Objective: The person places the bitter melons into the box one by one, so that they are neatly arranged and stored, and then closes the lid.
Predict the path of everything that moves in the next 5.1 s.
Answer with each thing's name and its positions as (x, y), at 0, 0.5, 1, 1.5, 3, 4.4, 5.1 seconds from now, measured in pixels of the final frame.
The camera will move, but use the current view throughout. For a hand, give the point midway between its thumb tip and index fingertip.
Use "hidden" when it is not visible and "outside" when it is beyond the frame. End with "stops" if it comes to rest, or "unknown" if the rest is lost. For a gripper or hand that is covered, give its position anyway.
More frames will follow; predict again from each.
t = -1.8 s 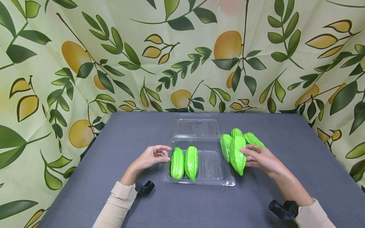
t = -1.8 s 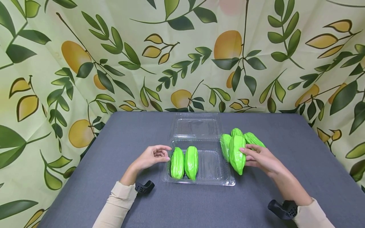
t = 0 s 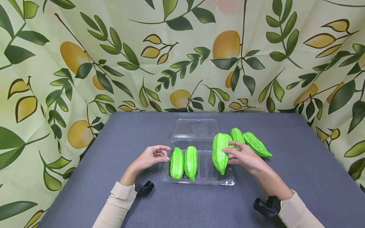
green bitter melon: (220, 153) (216, 154) (212, 156) (207, 159) (203, 161) (204, 162) (206, 162)
right hand: (228, 147) (224, 148) (220, 151) (214, 154) (211, 163) (212, 163) (219, 155)

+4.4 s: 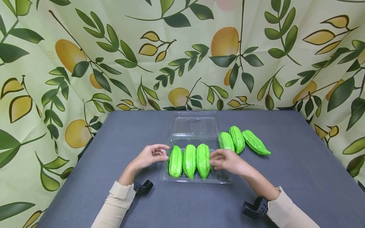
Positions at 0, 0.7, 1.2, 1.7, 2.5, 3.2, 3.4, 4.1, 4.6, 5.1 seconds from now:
right hand: (211, 162) (218, 153) (226, 147) (234, 143) (246, 135) (255, 130) (258, 128) (260, 132) (257, 133) (256, 134)

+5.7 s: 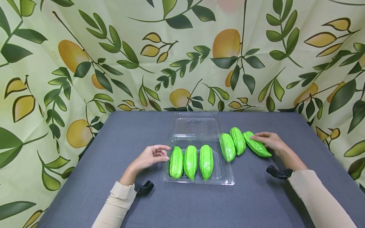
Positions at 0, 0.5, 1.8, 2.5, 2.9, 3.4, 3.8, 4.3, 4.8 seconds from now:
green bitter melon: (257, 145) (257, 144) (256, 143) (250, 144) (248, 145) (244, 146) (241, 148) (238, 149) (235, 151)
right hand: (257, 136) (258, 136) (260, 133) (254, 134) (252, 134) (248, 135) (245, 136) (242, 138) (240, 139)

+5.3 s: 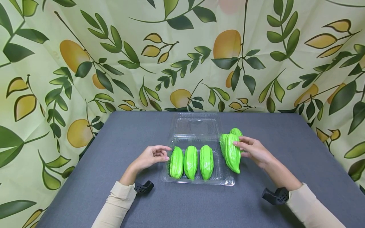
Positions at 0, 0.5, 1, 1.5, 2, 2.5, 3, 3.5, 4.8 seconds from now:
green bitter melon: (232, 153) (230, 154) (228, 155) (225, 154) (223, 155) (221, 156) (221, 157) (220, 157) (217, 161)
right hand: (239, 141) (237, 142) (234, 142) (231, 142) (229, 142) (226, 144) (225, 146) (225, 146) (221, 150)

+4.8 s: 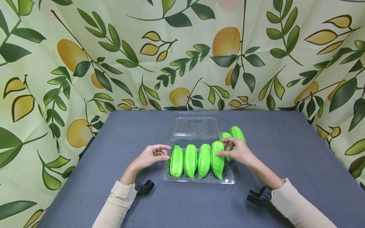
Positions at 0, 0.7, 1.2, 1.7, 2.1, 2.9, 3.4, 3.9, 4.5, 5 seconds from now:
right hand: (221, 149) (222, 151) (223, 154) (227, 149) (232, 145) (241, 136) (244, 133) (245, 130) stops

